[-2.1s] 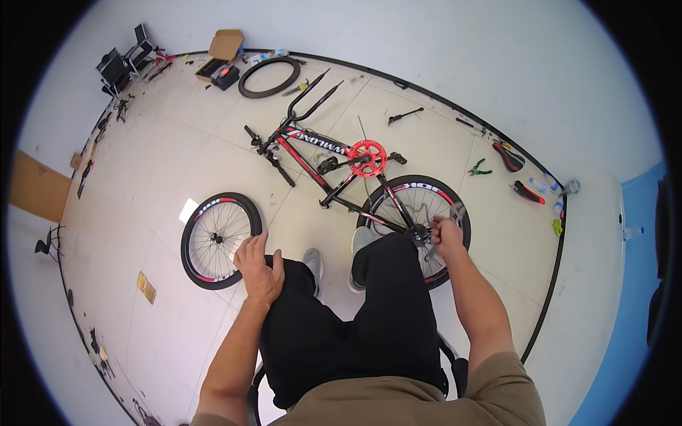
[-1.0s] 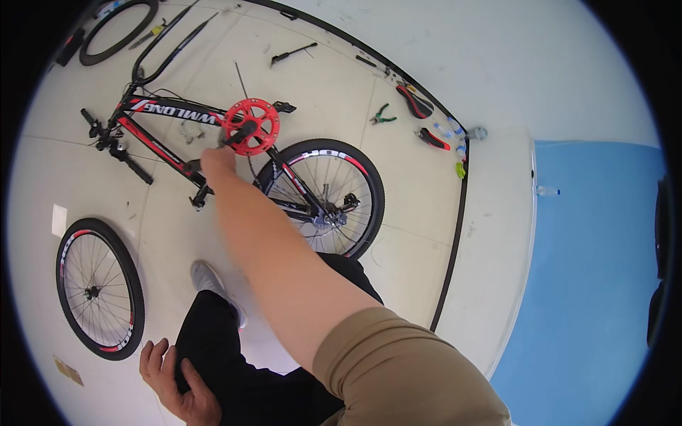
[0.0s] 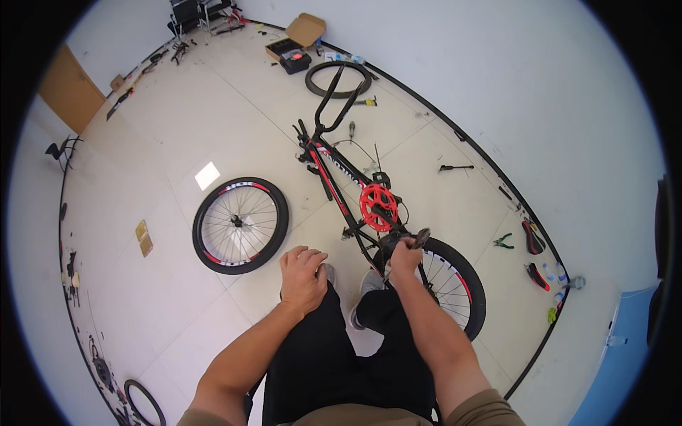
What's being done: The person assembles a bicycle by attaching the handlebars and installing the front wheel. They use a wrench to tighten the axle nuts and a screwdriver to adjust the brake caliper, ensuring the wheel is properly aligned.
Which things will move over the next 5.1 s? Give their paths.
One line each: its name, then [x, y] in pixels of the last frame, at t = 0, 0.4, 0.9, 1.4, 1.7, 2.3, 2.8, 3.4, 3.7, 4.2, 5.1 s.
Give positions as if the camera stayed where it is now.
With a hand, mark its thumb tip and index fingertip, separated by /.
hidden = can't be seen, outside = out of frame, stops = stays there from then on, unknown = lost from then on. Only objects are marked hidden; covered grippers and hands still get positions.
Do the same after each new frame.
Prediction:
black and red bicycle: [362, 198] [348, 212] [371, 234] [404, 233] [423, 226] [419, 210] [427, 215] [429, 225] [428, 227] [403, 225] [395, 212]
adjustable wrench: [419, 240] [404, 237] [436, 244] [469, 254] [458, 254] [468, 265] [456, 265] [442, 261] [450, 259] [506, 295] [450, 252]
left hand: [321, 269]/[324, 257] [320, 261]/[323, 251] [311, 258]/[313, 243] [296, 253]/[286, 227] [286, 184]/[257, 163] [325, 137]/[300, 115] [324, 123]/[295, 124] [310, 130]/[290, 116] [298, 140]/[288, 135] [299, 140]/[293, 133] [306, 139]/[309, 138]
right hand: [401, 241]/[402, 240] [388, 244]/[386, 244] [423, 252]/[419, 250] [455, 262]/[451, 261] [447, 258]/[443, 256] [452, 268]/[449, 264] [445, 267]/[441, 263] [437, 260]/[443, 246] [444, 258]/[452, 247] [498, 294]/[500, 287] [440, 252]/[453, 245]

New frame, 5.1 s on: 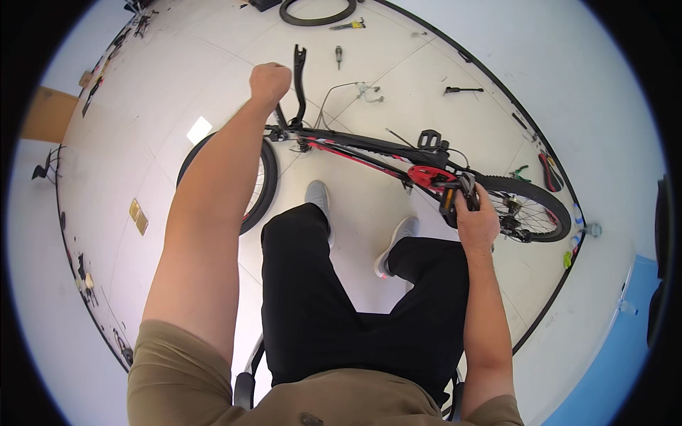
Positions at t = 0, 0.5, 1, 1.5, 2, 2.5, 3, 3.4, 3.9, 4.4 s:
black and red bicycle: [405, 160] [402, 164] [398, 170] [413, 172] [414, 179] [426, 182] [399, 185] [382, 172] [358, 165] [355, 162]
front bicycle wheel: [254, 186] [254, 186] [254, 186] [254, 186] [254, 186] [254, 186] [254, 186] [254, 186] [254, 186] [216, 185]
adjustable wrench: [470, 194] [453, 178] [493, 216] [504, 205] [520, 220] [527, 253] [506, 228] [375, 79] [378, 77] [388, 77]
left hand: [281, 73]/[286, 72] [282, 74]/[287, 76] [301, 91]/[307, 90] [322, 94]/[326, 94] [342, 105]/[346, 108] [340, 105]/[344, 104] [348, 107]/[345, 109] [357, 98]/[350, 89] [307, 163]/[293, 146] [262, 237]/[249, 219]
right hand: [459, 195]/[473, 185] [444, 186]/[457, 183] [482, 225]/[491, 224] [493, 216]/[495, 214] [516, 233]/[516, 229] [521, 270]/[523, 266] [484, 224]/[479, 215] [349, 87]/[359, 82] [350, 88]/[364, 92] [366, 79]/[379, 87]

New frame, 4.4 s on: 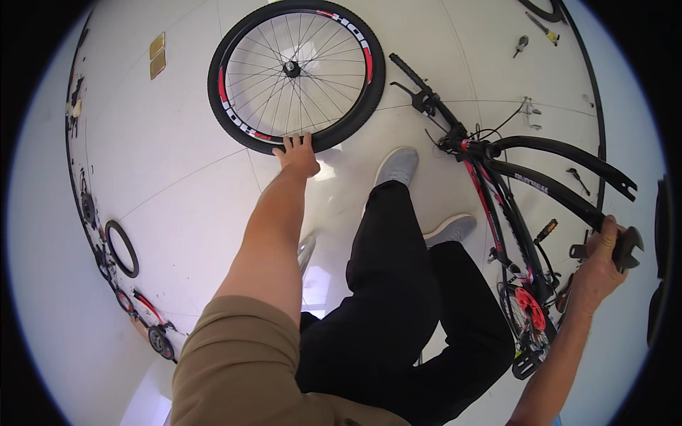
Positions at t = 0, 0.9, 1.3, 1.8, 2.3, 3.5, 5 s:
black and red bicycle: [517, 240] [524, 251] [538, 294] [525, 305] [513, 333] [505, 333] [495, 349]
front bicycle wheel: [293, 71] [308, 121] [285, 136] [217, 263] [199, 273] [219, 244] [216, 261]
adjustable wrench: [618, 250] [617, 236] [593, 203] [565, 185] [540, 214] [502, 223] [444, 281]
left hand: [310, 165]/[305, 132] [329, 203]/[313, 188] [295, 185]/[281, 179] [197, 263]/[208, 276] [177, 274]/[188, 283] [187, 247]/[203, 235] [182, 281]/[195, 289]
right hand: [608, 216]/[603, 228] [597, 199]/[594, 219] [580, 187]/[576, 197] [547, 175]/[537, 182] [523, 217]/[506, 220] [483, 235]/[489, 225] [424, 290]/[442, 278]

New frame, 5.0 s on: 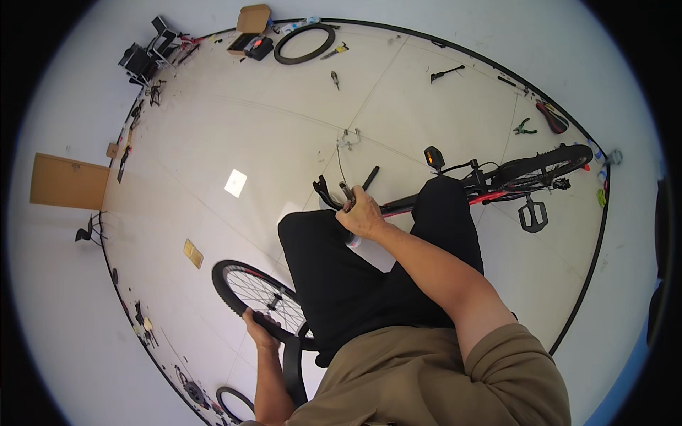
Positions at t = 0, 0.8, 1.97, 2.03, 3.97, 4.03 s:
black and red bicycle: [453, 189] [470, 186] [480, 188] stops
front bicycle wheel: [271, 304] [187, 231] [262, 97] [263, 93] [492, 0] outside
adjustable wrench: [348, 198] [353, 217] [395, 201] [394, 203] [491, 104] [503, 98]
left hand: [247, 307]/[259, 317] [138, 259]/[160, 260] [96, 74]/[164, 78] [104, 67]/[176, 74] [308, 38]/[358, 41] [297, 56]/[349, 49]
right hand: [340, 210]/[352, 200] [352, 236]/[355, 216] [375, 189]/[377, 198] [371, 188]/[375, 199] [483, 67]/[502, 63] [489, 61]/[507, 58]

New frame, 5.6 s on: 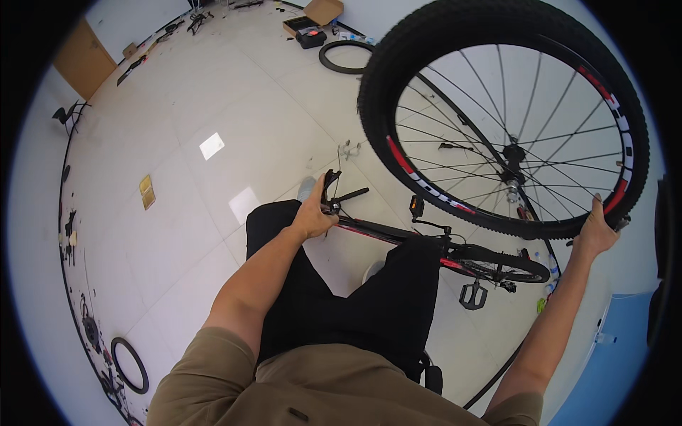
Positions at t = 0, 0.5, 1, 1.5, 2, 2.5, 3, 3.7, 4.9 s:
black and red bicycle: [426, 243] [431, 248] [427, 238] [432, 235] [432, 236] [429, 235] [423, 232] [440, 237] [440, 237]
front bicycle wheel: [509, 144] [440, 127] [382, 151] [366, 162] [361, 163] [356, 167] [356, 169] [354, 164] [354, 162]
adjustable wrench: [618, 225] [594, 208] [522, 201] [494, 201] [492, 196] [480, 201] [460, 217] [377, 260] [381, 255]
left hand: [336, 219]/[322, 175] [338, 212]/[331, 186] [347, 213]/[331, 216] [350, 210]/[336, 210] [354, 211]/[338, 211] [350, 210]/[336, 210] [345, 213]/[345, 198] [349, 207]/[341, 195] [339, 196]/[344, 197]
right hand: [597, 193]/[607, 200] [562, 172]/[582, 188] [488, 174]/[514, 187] [463, 180]/[486, 189] [457, 175]/[484, 184] [445, 185]/[473, 191] [442, 206]/[457, 205] [387, 245]/[389, 244] [381, 243]/[379, 239]

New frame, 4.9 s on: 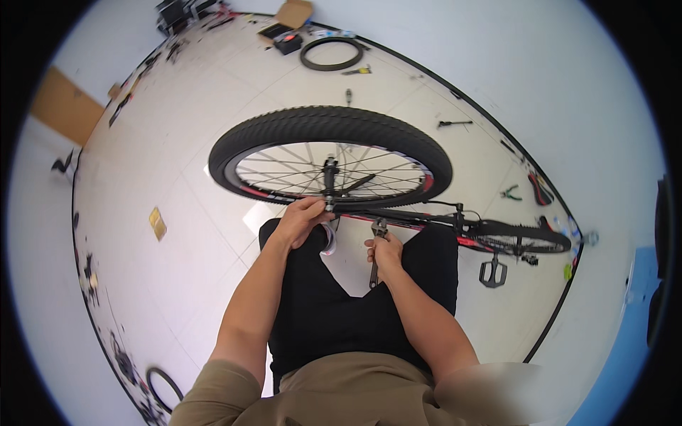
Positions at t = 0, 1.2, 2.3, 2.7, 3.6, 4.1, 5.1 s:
adjustable wrench: [377, 251] [365, 235] [343, 233] [340, 236] [346, 241] [367, 243] [373, 257]
right hand: [375, 239]/[373, 236] [344, 220]/[347, 221] [336, 203]/[340, 210] [340, 201]/[339, 212] [346, 209]/[344, 216] [366, 226]/[364, 224] [371, 247]/[369, 247]

